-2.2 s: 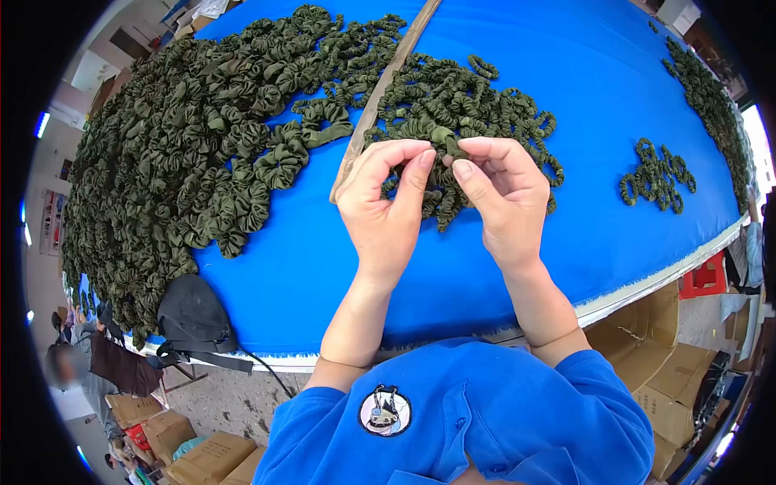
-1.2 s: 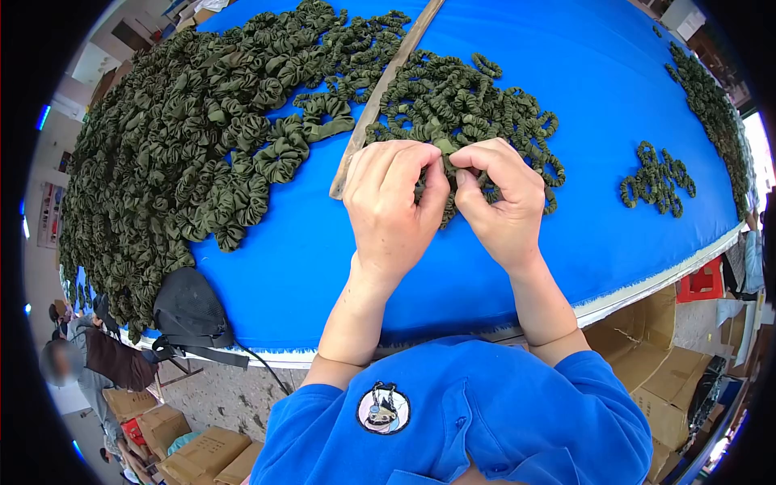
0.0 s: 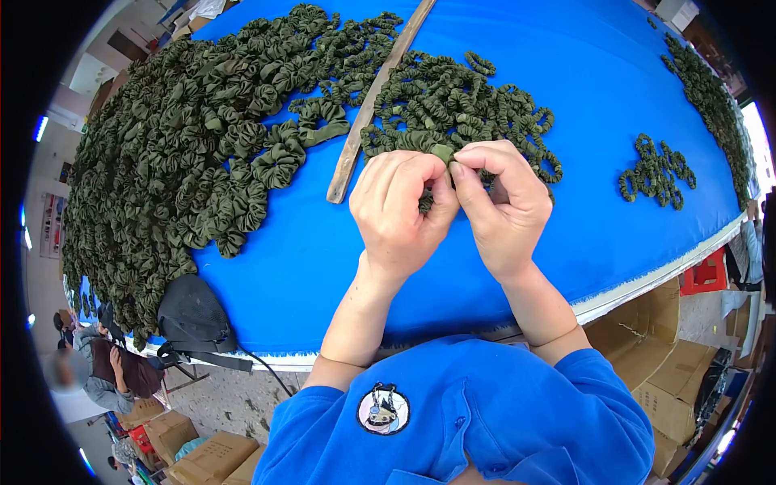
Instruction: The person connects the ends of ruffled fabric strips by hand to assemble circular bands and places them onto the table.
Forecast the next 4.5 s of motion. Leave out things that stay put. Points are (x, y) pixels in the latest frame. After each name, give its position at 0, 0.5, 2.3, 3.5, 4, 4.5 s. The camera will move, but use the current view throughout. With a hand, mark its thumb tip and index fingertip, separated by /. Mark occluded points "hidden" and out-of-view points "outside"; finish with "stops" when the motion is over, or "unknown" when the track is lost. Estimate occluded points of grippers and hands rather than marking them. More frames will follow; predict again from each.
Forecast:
left hand: (439, 178)/(442, 174) (431, 163)/(428, 151) unknown

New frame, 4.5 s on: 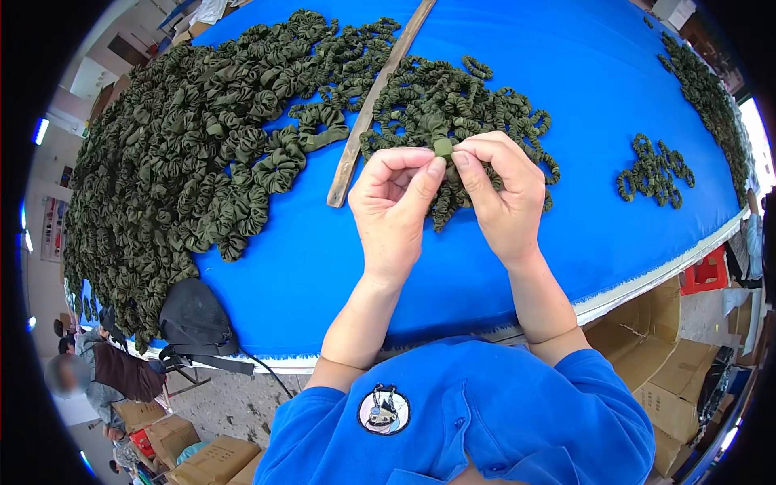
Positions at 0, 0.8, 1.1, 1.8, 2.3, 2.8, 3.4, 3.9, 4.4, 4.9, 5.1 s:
green ruffled fabric band: (443, 149) (466, 145) (467, 143) (461, 160) (461, 161) (422, 175) (440, 207) (413, 188) (434, 181) (412, 187) (432, 174)
left hand: (432, 166)/(423, 152) (453, 175)/(449, 141) (459, 180)/(448, 142) (458, 191)/(457, 164) (439, 175)/(434, 156) (359, 154)/(362, 134) (428, 165)/(430, 155) (371, 154)/(379, 134) (414, 155)/(431, 138) (369, 154)/(379, 129) (395, 150)/(410, 132)
right hand: (455, 167)/(456, 155) (505, 130)/(490, 124) (505, 125)/(483, 121) (488, 136)/(478, 139) (469, 149)/(469, 134) (465, 163)/(457, 153) (447, 173)/(444, 168) (448, 174)/(449, 169) (451, 168)/(448, 156) (437, 181)/(439, 177) (449, 158)/(447, 152)

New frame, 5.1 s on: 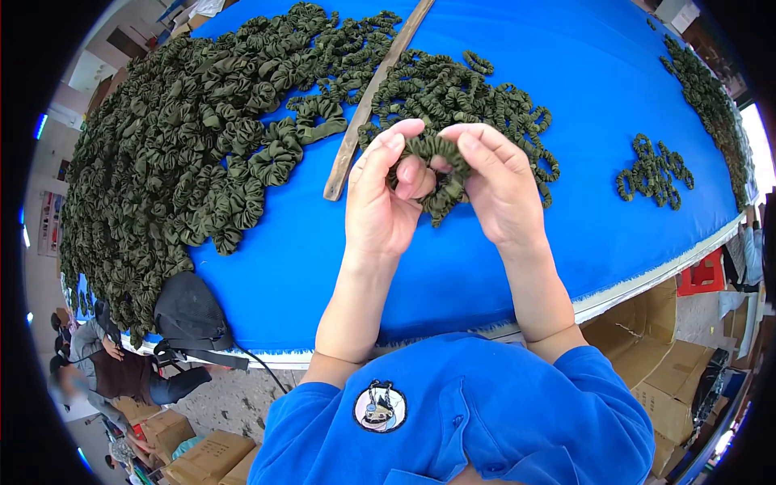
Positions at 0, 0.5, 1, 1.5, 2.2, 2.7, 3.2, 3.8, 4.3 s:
green ruffled fabric band: (432, 167) (443, 192) (420, 176) (423, 172) (432, 187) (446, 161) (441, 142) (448, 127) (574, 114)
left hand: (394, 142)/(410, 124) (423, 155)/(431, 153) (375, 145)/(374, 142) (390, 140)/(395, 136) (413, 151)/(406, 155) (399, 134)/(414, 126) (396, 141)/(411, 123) (408, 143)/(415, 123) (345, 132)/(358, 109)
right hand: (450, 151)/(448, 145) (445, 167)/(447, 159) (439, 169)/(452, 172) (459, 147)/(459, 142) (447, 176)/(455, 170) (502, 121)/(476, 116) (472, 139)/(464, 128) (467, 144)/(470, 129) (587, 128)/(584, 126)

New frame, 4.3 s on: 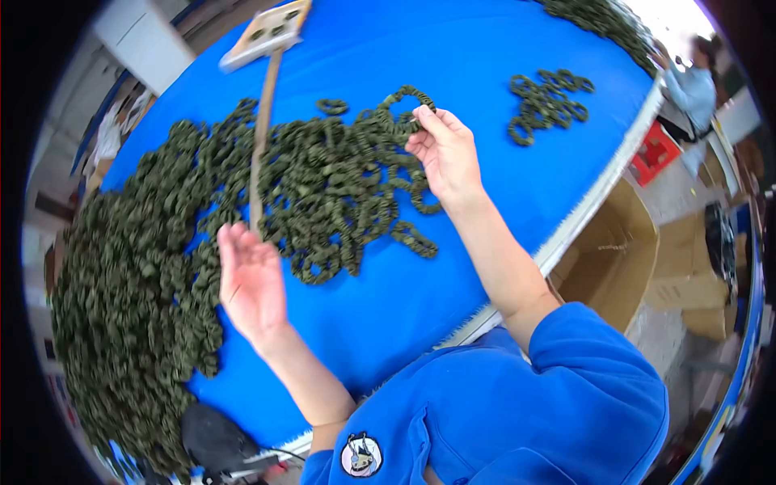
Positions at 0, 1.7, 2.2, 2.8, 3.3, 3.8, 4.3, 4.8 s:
green ruffled fabric band: (407, 112) (537, 100) hidden hidden hidden hidden hidden hidden
green ruffled fabric band: hidden hidden hidden hidden hidden hidden (336, 218) (257, 224)
left hand: (228, 248)/(230, 223) (214, 259)/(210, 241) (215, 259)/(211, 242) unknown
right hand: (425, 116)/(424, 115) (532, 110)/(530, 106) (537, 109)/(534, 108) (522, 124)/(519, 124) (570, 329)/(573, 315) (439, 254)/(442, 240) (370, 239)/(363, 236) (290, 225)/(272, 216)

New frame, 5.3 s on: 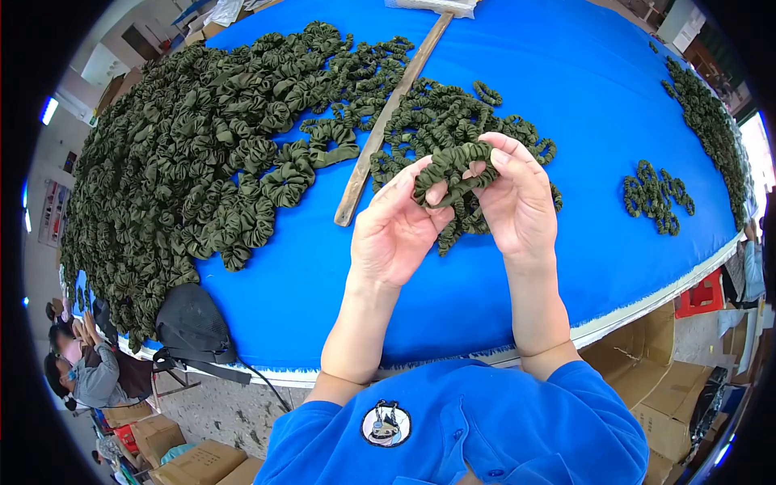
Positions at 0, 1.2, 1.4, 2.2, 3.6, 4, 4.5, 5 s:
green ruffled fabric band: (455, 172) (422, 179) (433, 187) (415, 189) (405, 192) (421, 198) (389, 200) (424, 207)
left hand: (406, 177)/(428, 158) (414, 180)/(406, 152) (418, 190)/(418, 169) (373, 184)/(381, 163) (372, 174)/(374, 153) (403, 184)/(407, 166) (346, 181)/(351, 163) (406, 190)/(406, 212)
right hand: (496, 160)/(485, 136) (454, 187)/(450, 170) (453, 186)/(448, 175) (472, 177)/(452, 168) (428, 201)/(419, 199) (418, 202)/(421, 197) (424, 215)/(429, 216) (428, 216)/(426, 215)

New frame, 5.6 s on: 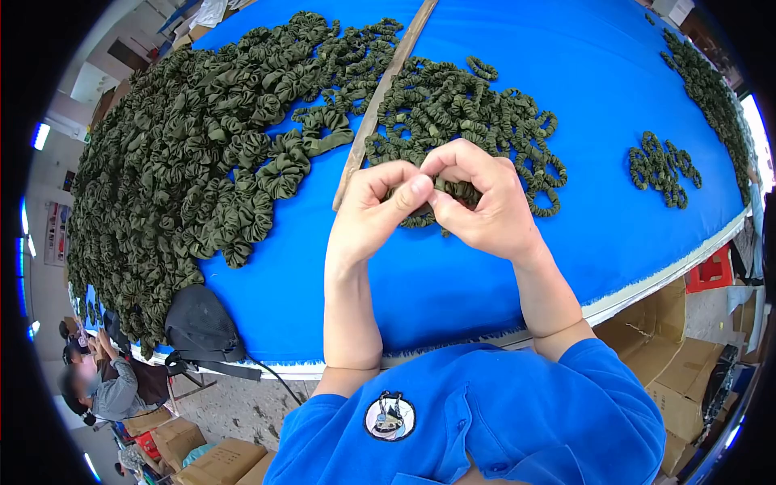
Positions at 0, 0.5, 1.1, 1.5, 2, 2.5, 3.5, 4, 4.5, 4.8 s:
green ruffled fabric band: (446, 189) (414, 182) (422, 180) (423, 188) (432, 183) (425, 186) (401, 190) (426, 193) (441, 193) (436, 195)
left hand: (406, 175)/(410, 201) (373, 163)/(385, 179) (397, 173)/(404, 168) (395, 189)/(404, 172) (416, 178)/(415, 172) (409, 166)/(396, 158) (366, 161)/(362, 146) (408, 178)/(392, 161) (401, 183)/(400, 186) (407, 181)/(405, 207)
right hand: (438, 196)/(430, 181) (441, 192)/(436, 189) (455, 185)/(452, 185) (458, 189)/(454, 187) (454, 188)/(450, 181) (423, 194)/(424, 188) (436, 202)/(430, 203) (436, 204)/(430, 203) (450, 202)/(443, 199) (450, 206)/(441, 203)

